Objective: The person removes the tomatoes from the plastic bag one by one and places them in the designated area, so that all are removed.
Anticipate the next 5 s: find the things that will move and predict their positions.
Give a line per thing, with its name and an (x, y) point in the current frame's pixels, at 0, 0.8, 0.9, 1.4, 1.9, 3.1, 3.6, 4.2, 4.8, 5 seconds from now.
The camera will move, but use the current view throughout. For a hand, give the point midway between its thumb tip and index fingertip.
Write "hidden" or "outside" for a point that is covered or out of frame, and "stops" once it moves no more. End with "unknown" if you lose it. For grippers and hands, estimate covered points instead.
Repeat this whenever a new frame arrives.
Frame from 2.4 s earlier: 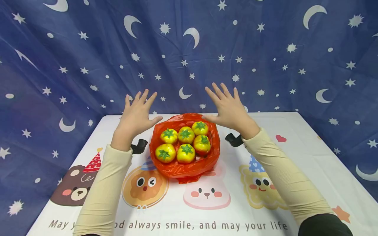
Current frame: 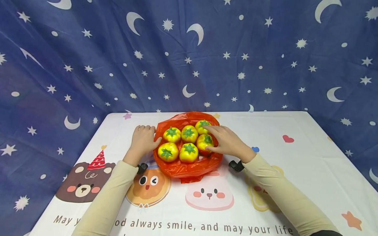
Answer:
right hand: (204, 138) (209, 142) (209, 142) (209, 142) (211, 138) (213, 142) stops

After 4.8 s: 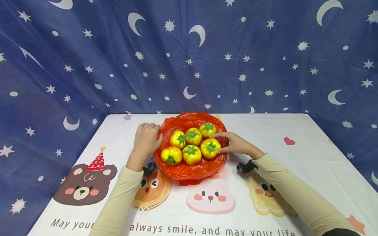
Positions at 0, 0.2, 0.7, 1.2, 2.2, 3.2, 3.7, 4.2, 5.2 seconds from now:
yellow-red tomato: (210, 148) (211, 148) (212, 146) (213, 141) (229, 124) (250, 117) (254, 116) (251, 119) (246, 124)
right hand: (212, 145) (213, 145) (214, 143) (216, 138) (233, 122) (255, 115) (258, 114) (256, 117) (251, 123)

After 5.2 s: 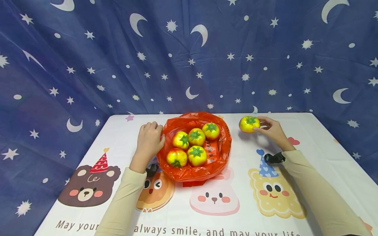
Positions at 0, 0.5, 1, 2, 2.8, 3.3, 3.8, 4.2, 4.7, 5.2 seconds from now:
yellow-red tomato: (249, 125) (248, 127) (246, 131) (248, 132) stops
right hand: (254, 123) (252, 125) (250, 128) (252, 129) (255, 131) (259, 129) (264, 121) (260, 115) (244, 112) (228, 115)

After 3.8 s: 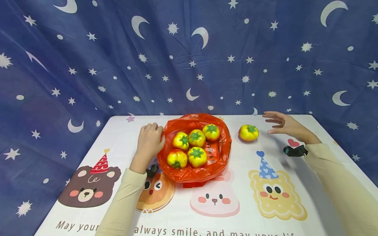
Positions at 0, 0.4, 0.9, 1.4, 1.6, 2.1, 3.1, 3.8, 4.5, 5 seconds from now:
right hand: (264, 123) (260, 116) (244, 114) (228, 117) (221, 118) (214, 122) (212, 127) (213, 127) unknown

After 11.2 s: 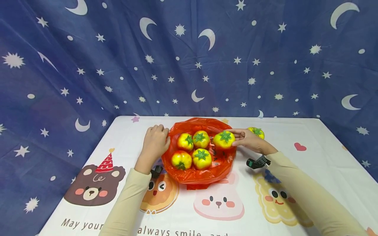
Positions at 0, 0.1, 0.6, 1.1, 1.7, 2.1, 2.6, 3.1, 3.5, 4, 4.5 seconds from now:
yellow-red tomato: (224, 140) (224, 139) (228, 135) (237, 129) (246, 124) (253, 118) (262, 112) (267, 112) (269, 114) (269, 119) (271, 124)
right hand: (228, 137) (228, 137) (232, 133) (240, 126) (249, 121) (257, 115) (266, 110) (271, 110) (273, 112) (274, 116) (275, 122)

